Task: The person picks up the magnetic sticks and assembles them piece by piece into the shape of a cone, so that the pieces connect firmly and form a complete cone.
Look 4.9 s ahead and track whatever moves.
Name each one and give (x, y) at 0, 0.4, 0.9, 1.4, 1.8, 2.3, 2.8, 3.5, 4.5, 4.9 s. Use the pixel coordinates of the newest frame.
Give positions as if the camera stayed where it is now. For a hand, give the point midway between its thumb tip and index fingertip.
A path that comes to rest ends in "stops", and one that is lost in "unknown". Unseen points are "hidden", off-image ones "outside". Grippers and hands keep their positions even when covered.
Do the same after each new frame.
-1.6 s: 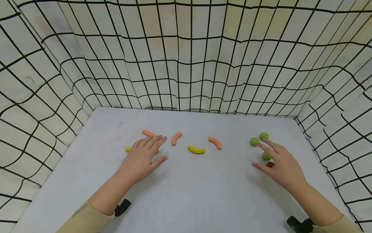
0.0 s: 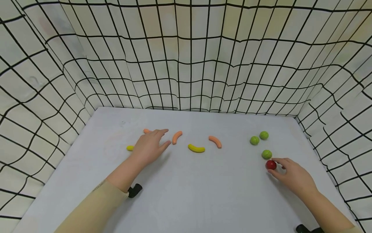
curved peach magnetic stick: (176, 137) (176, 137) (176, 136) (178, 135) (179, 134) (178, 136) (178, 137) (182, 147) (191, 158) (193, 158)
red magnetic ball: (271, 165) (270, 165) (271, 165) (271, 165) (271, 165) (269, 164) (264, 164) (249, 159) (215, 158) (208, 159)
left hand: (162, 136) (169, 132) (170, 133) (172, 134) (172, 134) (171, 134) (172, 136) (177, 147) (187, 158) (189, 158)
right hand: (262, 166) (263, 166) (263, 166) (263, 166) (263, 166) (261, 166) (257, 165) (241, 161) (207, 160) (201, 160)

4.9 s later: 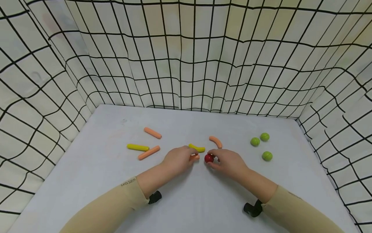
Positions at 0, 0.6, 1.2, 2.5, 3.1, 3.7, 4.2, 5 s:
curved peach magnetic stick: (194, 158) (195, 159) (195, 163) (193, 170) (192, 174) stops
red magnetic ball: (209, 159) (205, 159) (204, 160) (201, 160) stops
right hand: (201, 160) (198, 160) (196, 161) (196, 161) (207, 150) (210, 141) stops

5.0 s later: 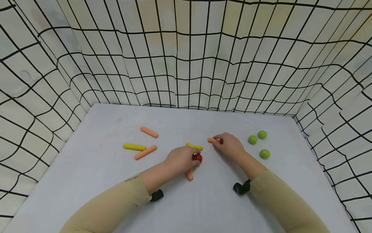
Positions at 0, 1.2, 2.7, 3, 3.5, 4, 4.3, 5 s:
curved peach magnetic stick: (189, 173) (189, 173) (189, 173) (190, 173) (191, 174) (195, 177) (196, 180) (203, 185)
red magnetic ball: (198, 159) (197, 158) (198, 158) (198, 158) (198, 159) (197, 162) (196, 164) (198, 170)
curved peach magnetic stick: (214, 141) (213, 154) (209, 156) (210, 156) (209, 155) (206, 154) (204, 155) (203, 157)
left hand: (192, 159) (192, 158) (192, 158) (192, 158) (192, 158) (191, 162) (190, 163) (191, 169)
right hand: (204, 140) (203, 154) (202, 157) (206, 159) (205, 158) (202, 155) stops

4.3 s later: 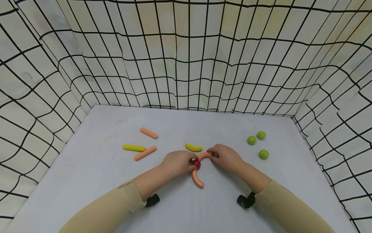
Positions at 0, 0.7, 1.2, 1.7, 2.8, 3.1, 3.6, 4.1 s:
curved peach magnetic stick: (196, 181) (202, 185) stops
red magnetic ball: (196, 164) (198, 170) stops
left hand: (190, 164) (191, 169) (191, 170) (191, 160) (197, 159) stops
right hand: (200, 155) (199, 156) (199, 157) (202, 155) (245, 148) (255, 148) (254, 151) (253, 153)

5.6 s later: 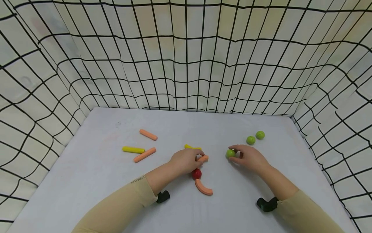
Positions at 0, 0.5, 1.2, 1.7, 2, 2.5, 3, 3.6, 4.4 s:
red magnetic ball: (196, 174) (197, 174) (197, 174) (196, 175) (195, 177) (191, 179) (187, 180) stops
curved peach magnetic stick: (202, 160) (202, 160) (202, 159) (201, 160) (198, 162) (193, 163) (188, 164) stops
green magnetic ball: (230, 154) (220, 157) (213, 158) (211, 158) (208, 157) (202, 158) (198, 158) stops
left hand: (196, 159) (197, 159) (196, 159) (195, 161) (193, 161) (188, 163) (183, 164) stops
right hand: (222, 154) (211, 157) (204, 159) (203, 159) (200, 158) (195, 159) (190, 159) (196, 153) (191, 150)

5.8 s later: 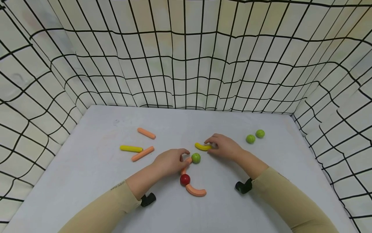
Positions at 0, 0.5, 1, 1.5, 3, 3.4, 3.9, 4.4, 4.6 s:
curved yellow magnetic stick: (203, 148) (203, 148) (203, 147) (203, 145) (205, 144) (207, 147) (209, 154) stops
left hand: (182, 159) (186, 157) (189, 158) stops

